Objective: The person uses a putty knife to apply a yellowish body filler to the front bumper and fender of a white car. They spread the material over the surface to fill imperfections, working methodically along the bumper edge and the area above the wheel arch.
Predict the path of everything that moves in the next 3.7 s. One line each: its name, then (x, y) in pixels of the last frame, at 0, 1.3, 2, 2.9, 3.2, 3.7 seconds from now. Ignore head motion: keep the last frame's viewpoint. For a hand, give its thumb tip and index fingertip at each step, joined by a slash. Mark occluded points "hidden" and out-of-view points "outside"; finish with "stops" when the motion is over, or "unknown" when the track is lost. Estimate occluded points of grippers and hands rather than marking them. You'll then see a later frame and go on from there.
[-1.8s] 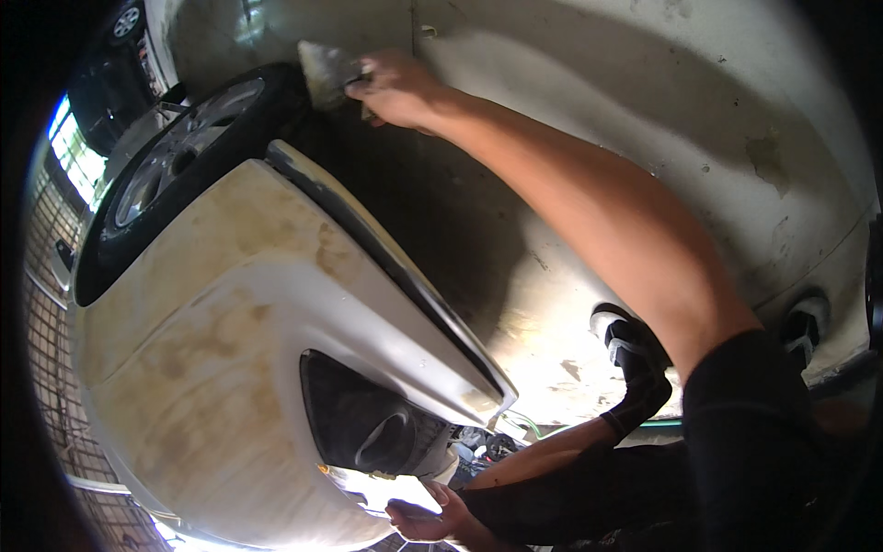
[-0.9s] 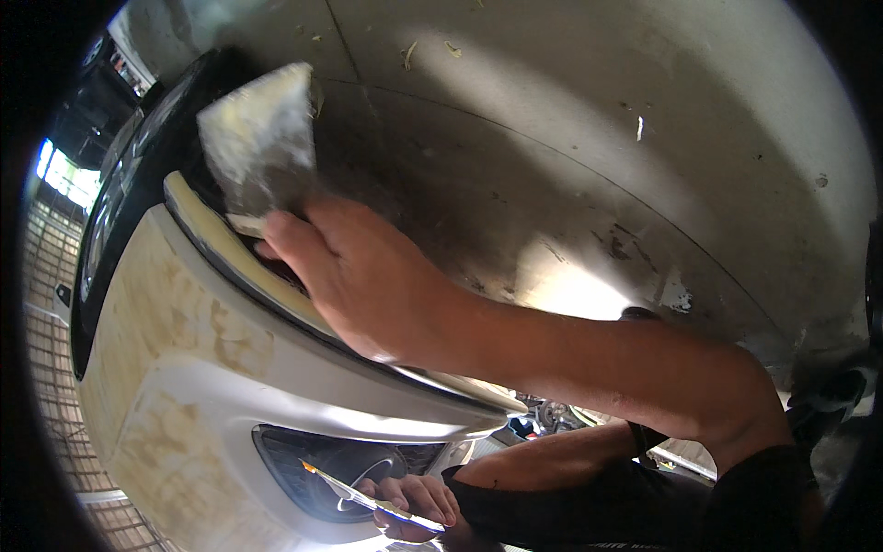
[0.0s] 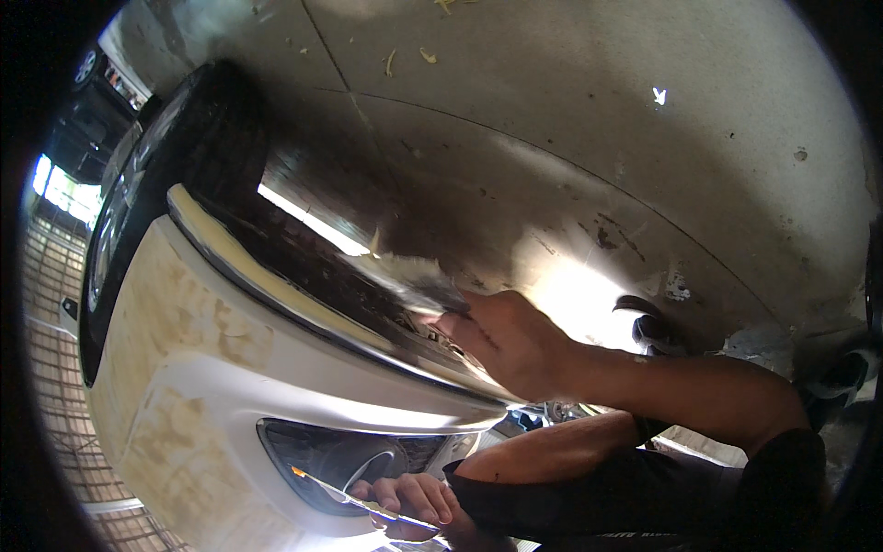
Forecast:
wide metal putty knife with orange hardener blob: (362, 502) (377, 512) (409, 498) outside hidden hidden
smaller metal putty knife: (411, 286) (296, 117) (534, 41) hidden hidden hidden
left hand: (368, 519)/(354, 485) (375, 518)/(385, 501) (398, 535)/(392, 466) outside unknown
right hand: (440, 322)/(443, 319) (336, 148)/(342, 114) (631, 67)/outside unknown

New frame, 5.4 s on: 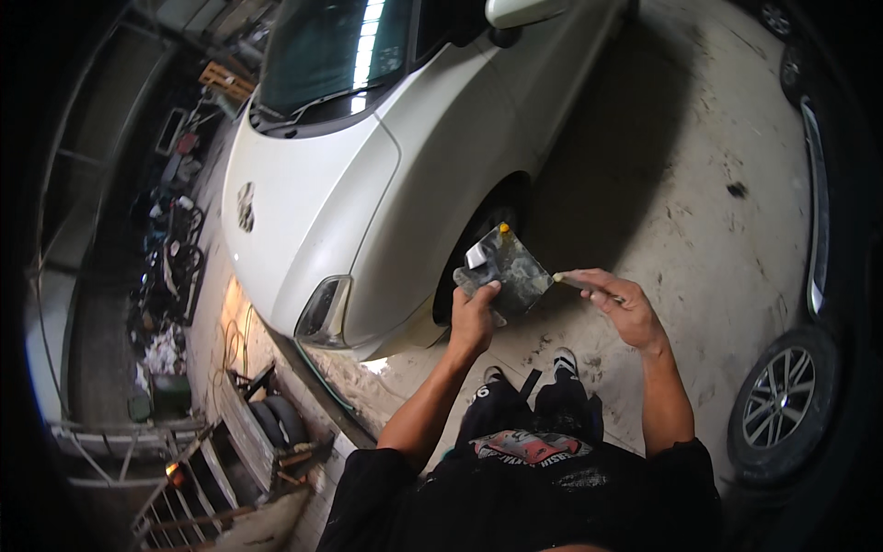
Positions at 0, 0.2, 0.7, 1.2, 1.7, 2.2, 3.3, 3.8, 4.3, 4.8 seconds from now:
wide metal putty knife with orange hardener blob: (505, 272) (499, 293) (477, 384) (474, 458) (453, 413) (435, 428) (415, 383) (421, 373) (421, 375) (422, 383)
smaller metal putty knife: (579, 284) (552, 272) (508, 382) (509, 408) (508, 401) (492, 317) (444, 288) (443, 291) (438, 295) (443, 299)
left hand: (494, 285)/(494, 269) (477, 309)/(485, 285) (467, 404)/(464, 379) (477, 475)/(464, 450) (462, 426)/(451, 419) (440, 432)/(429, 434) (425, 389)/(415, 393) (432, 379)/(419, 383) (432, 381)/(418, 385) (431, 387)/(419, 392)
right hand: (591, 298)/(573, 278) (573, 280)/(553, 260) (538, 387)/(510, 384) (541, 409)/(503, 421) (520, 395)/(503, 402) (494, 303)/(485, 312) (453, 299)/(442, 299) (449, 303)/(439, 302) (442, 309)/(433, 307) (445, 311)/(436, 306)

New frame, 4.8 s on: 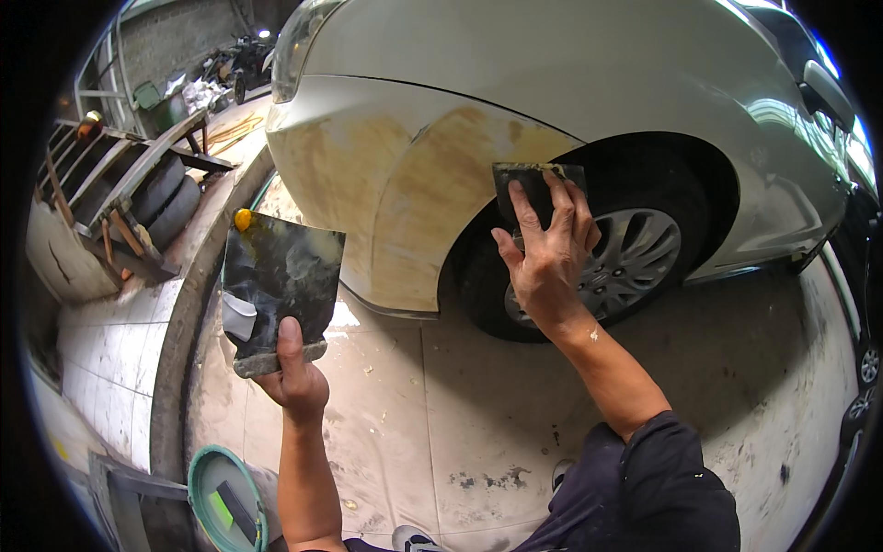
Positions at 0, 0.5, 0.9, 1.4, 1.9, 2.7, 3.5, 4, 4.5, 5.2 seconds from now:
wide metal putty knife with orange hardener blob: (281, 287) (264, 305) (267, 308) (271, 312) (266, 314) (269, 321) (272, 323) stops
smaller metal putty knife: (539, 195) (525, 180) (550, 165) (535, 178) (542, 158) (535, 188) (554, 162) (551, 167) (542, 154) (537, 177)
left hand: (285, 322)/(255, 293) (267, 337)/(239, 310) (269, 340)/(245, 312) (273, 342)/(249, 316) (269, 345)/(244, 320) (272, 350)/(251, 324) (274, 350)/(257, 326) (272, 353)/(250, 327) stops
right hand: (500, 233)/(514, 186) (484, 217)/(501, 171) (502, 202)/(523, 156) (495, 209)/(510, 167) (492, 193)/(515, 148) (493, 218)/(509, 178) (507, 189)/(532, 149) (502, 198)/(525, 157) (492, 185)/(513, 141) (494, 211)/(509, 169)

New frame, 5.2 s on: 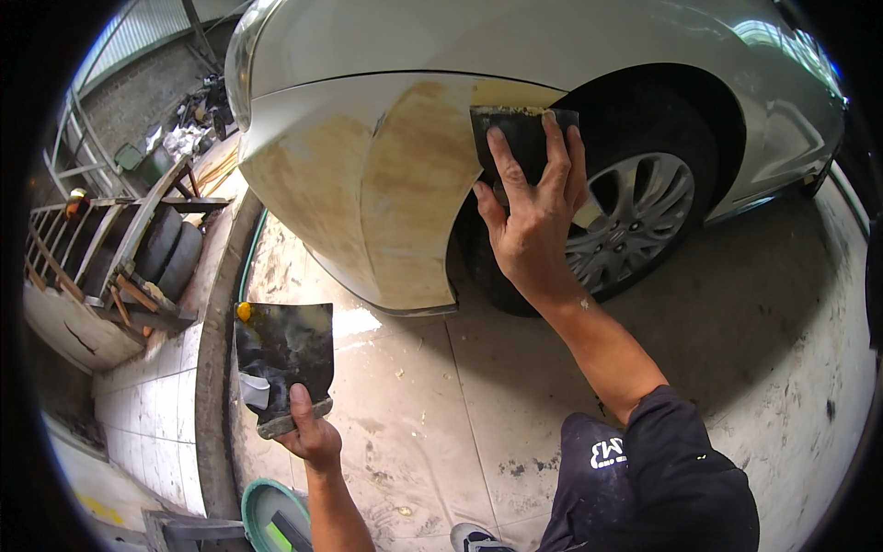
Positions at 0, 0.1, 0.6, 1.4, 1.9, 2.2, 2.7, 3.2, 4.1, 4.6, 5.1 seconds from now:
wide metal putty knife with orange hardener blob: (284, 362) (288, 359) (287, 360) (284, 362) (374, 343) (340, 340) (325, 337) (322, 341) (242, 344) (197, 353) (185, 360)
smaller metal putty knife: (524, 142) (525, 128) (519, 112) (537, 178) (431, 351) (470, 293) (555, 127) (493, 207) (459, 423) (484, 413) (499, 401)
right hand: (486, 189)/(491, 141) (481, 177)/(488, 124) (470, 161)/(479, 108) (509, 220)/(505, 179) (479, 384)/(431, 363) (498, 323)/(472, 296) (532, 168)/(556, 121) (506, 252)/(502, 208) (476, 429)/(452, 427) (495, 416)/(476, 416) (510, 403)/(498, 406)

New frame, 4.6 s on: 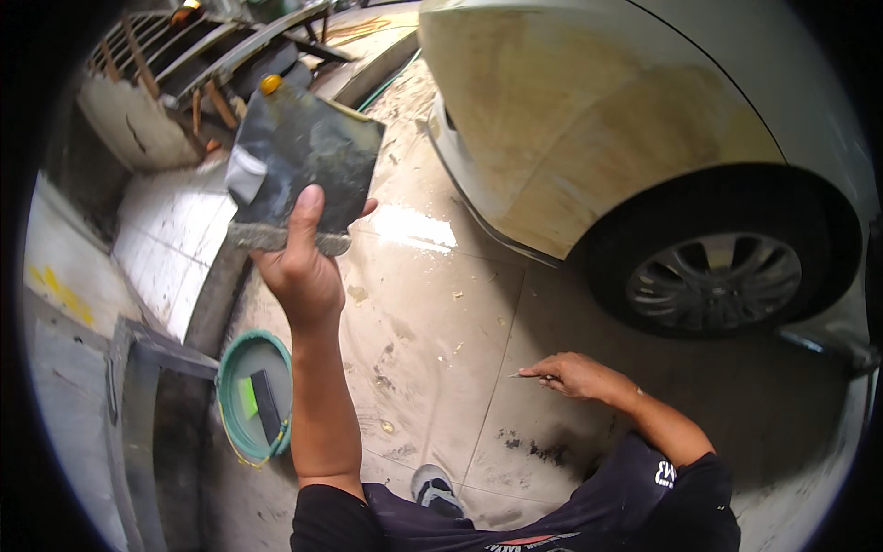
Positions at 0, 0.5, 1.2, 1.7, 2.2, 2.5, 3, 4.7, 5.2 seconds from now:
wide metal putty knife with orange hardener blob: (304, 166) (263, 174) (262, 452) hidden hidden hidden hidden hidden hidden
smaller metal putty knife: (531, 375) (541, 370) (321, 399) hidden hidden hidden hidden hidden hidden
left hand: (310, 189)/(310, 159) (272, 197)/(267, 174) (226, 495)/(283, 435) unknown
right hand: (540, 384)/(522, 374) (550, 378)/(536, 374) (394, 444)/(350, 348) unknown

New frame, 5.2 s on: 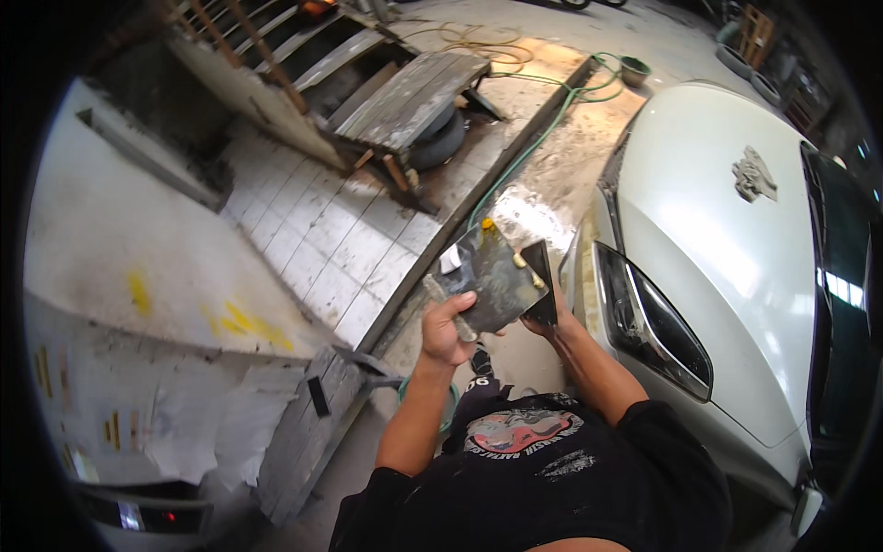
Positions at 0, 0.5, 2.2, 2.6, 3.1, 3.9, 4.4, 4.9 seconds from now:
wide metal putty knife with orange hardener blob: (487, 279) (451, 203) (458, 61) (455, 49) (458, 41) (511, 24) (506, 28) (470, 42)
smaller metal putty knife: (539, 280) (489, 190) (476, 50) (487, 49) (506, 39) (532, 23) (532, 37) (509, 32)
left hand: (470, 297)/(486, 274) (432, 211)/(448, 196) (453, 63)/(463, 62) (447, 52)/(460, 52) (454, 44)/(461, 44) (512, 26)/(516, 26) (502, 29)/(507, 30) (472, 42)/(474, 45)
right hand: (525, 252)/(506, 252) (489, 166)/(468, 174) (486, 59)/(475, 48) (497, 56)/(488, 44) (507, 41)/(505, 38) (541, 31)/(530, 21) (532, 33)/(528, 38) (515, 27)/(510, 31)

